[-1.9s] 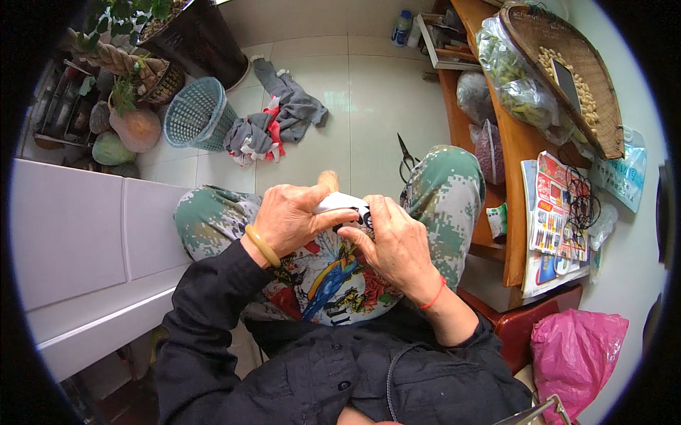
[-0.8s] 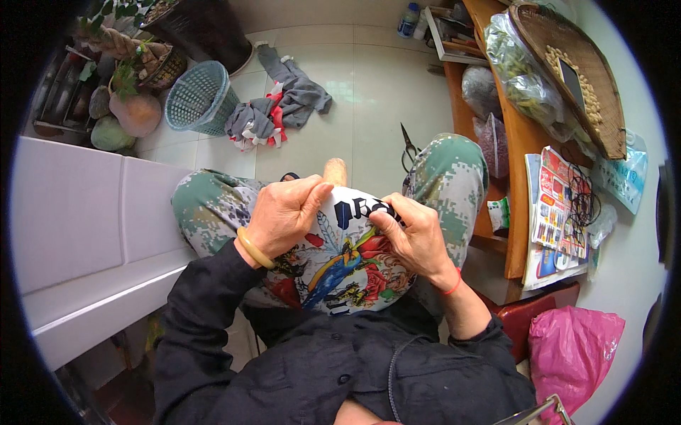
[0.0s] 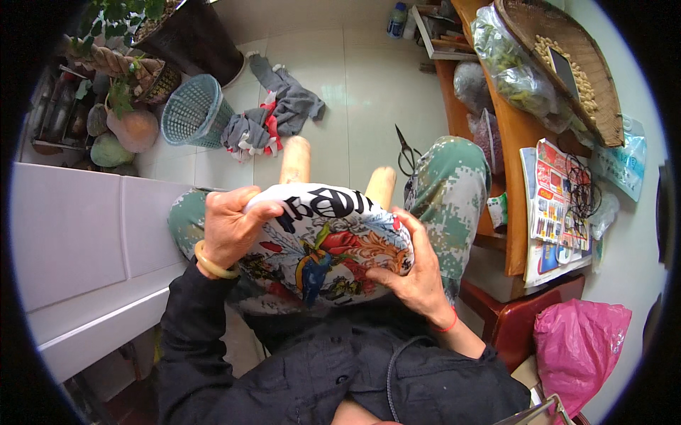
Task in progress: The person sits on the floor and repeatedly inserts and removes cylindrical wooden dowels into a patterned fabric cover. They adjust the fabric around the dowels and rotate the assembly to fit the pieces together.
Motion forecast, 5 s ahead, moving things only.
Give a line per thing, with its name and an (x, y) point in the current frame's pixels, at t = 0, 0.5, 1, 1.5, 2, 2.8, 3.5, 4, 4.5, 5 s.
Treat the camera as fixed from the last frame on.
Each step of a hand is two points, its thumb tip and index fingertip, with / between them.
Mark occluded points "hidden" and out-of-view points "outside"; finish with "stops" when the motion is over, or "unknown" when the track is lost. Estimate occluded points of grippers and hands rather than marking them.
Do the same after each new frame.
small round stool with wooden legs: (333, 218) (320, 201) (330, 199) (329, 200) (315, 190) (310, 185) (314, 184) (331, 202) (354, 208) (322, 113)
parrot-print fabric stool cover: (328, 246) (309, 245) (326, 252) (331, 259) (316, 250) (316, 247) (322, 247) (337, 265) (335, 272) (322, 113)
left hand: (285, 204)/(260, 213) (267, 230)/(243, 202) (283, 252)/(288, 240) (288, 246)/(297, 236) (279, 243)/(287, 233) (282, 252)/(291, 244) (282, 244)/(290, 235) (285, 274)/(283, 251) (294, 258)/(268, 180) (193, 121)/(214, 115)
right hand: (369, 265)/(389, 221) (367, 248)/(369, 222) (386, 242)/(379, 230) (387, 234)/(380, 222) (371, 259)/(356, 249) (375, 263)/(367, 257) (384, 233)/(375, 219) (391, 242)/(382, 223) (405, 250)/(392, 235) (364, 117)/(361, 114)

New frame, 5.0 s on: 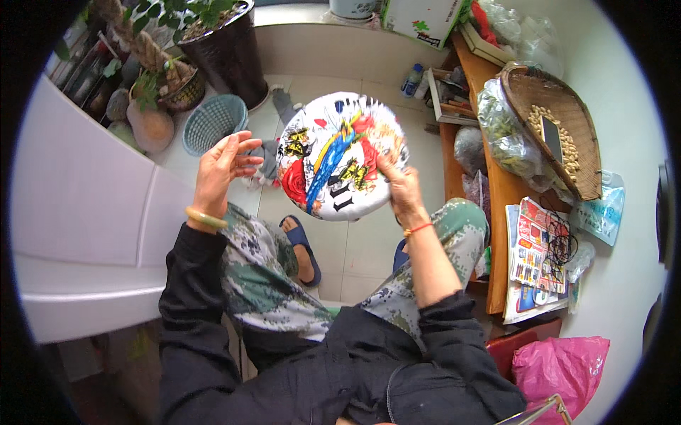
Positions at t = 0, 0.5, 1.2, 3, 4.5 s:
small round stool with wooden legs: (342, 157) (343, 200) (340, 206) (334, 183) (338, 201)
parrot-print fabric stool cover: (342, 157) (343, 200) (340, 206) (334, 183) (338, 201)
left hand: (234, 136)/(250, 136) (266, 167)/(272, 177) (328, 168)/(322, 170) unknown
right hand: (377, 166)/(374, 163) (370, 202)/(367, 203) (378, 183)/(380, 197) (484, 285)/(453, 277) (354, 222)/(357, 219)

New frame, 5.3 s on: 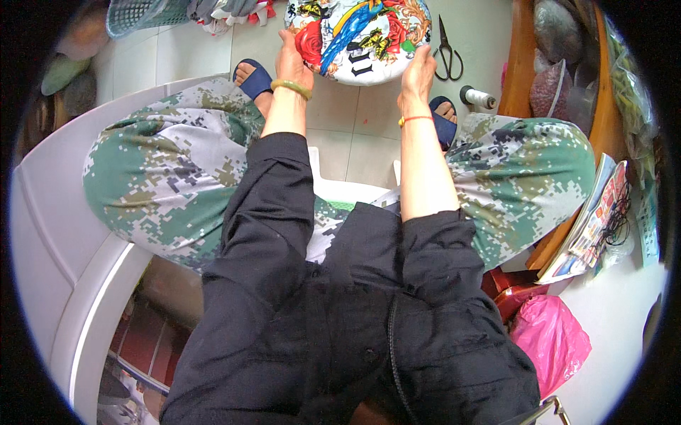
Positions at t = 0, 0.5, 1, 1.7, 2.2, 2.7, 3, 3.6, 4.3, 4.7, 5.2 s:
small round stool with wooden legs: (358, 32) (359, 27) (359, 31) (347, 32) (336, 4) (309, 88) (300, 98) (314, 108) (368, 113) (368, 196) (357, 217)
parrot-print fabric stool cover: (358, 32) (359, 27) (359, 31) (347, 32) (293, 84) (271, 193) (263, 193) (245, 189) (284, 56) (276, 197) (276, 230)
left hand: (281, 28)/(302, 24) outside outside outside (145, 6)/(191, 7) (101, 82)/(164, 73) (111, 75)/(175, 70) (134, 39)/(194, 66) outside (255, 83)/(312, 76) (303, 129)/(320, 129)
right hand: (420, 41)/(412, 48) (411, 10)/(421, 26) outside/(410, 16) (383, 23)/(384, 28) (385, 96)/(437, 57) (413, 150)/(448, 112) (432, 169)/(470, 129) (414, 134)/(399, 107) (449, 113)/(435, 99) (456, 102)/(431, 91) (416, 135)/(400, 116)

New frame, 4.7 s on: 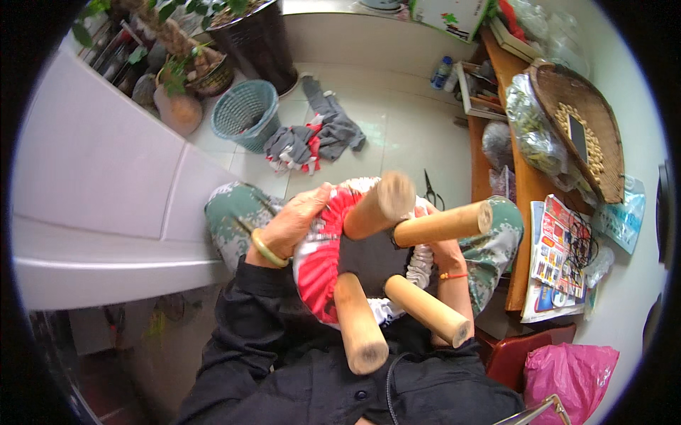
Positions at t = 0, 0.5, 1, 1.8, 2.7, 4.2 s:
small round stool with wooden legs: (372, 255) (367, 274) (361, 273) (366, 259) (363, 221) (387, 266)
parrot-print fabric stool cover: (322, 253) (315, 281) (309, 283) (354, 213) (396, 183) (363, 281)
left hand: (329, 186)/(348, 191) (341, 218)/(348, 224) (365, 219)/(358, 225) (347, 194)/(347, 207) (312, 169)/(325, 174) (437, 257)/(385, 256)
right hand: (418, 207)/(407, 207) (398, 226)/(390, 222) (385, 227)/(384, 226) (430, 235)/(412, 237) (431, 232)/(422, 235) (394, 304)/(391, 295)

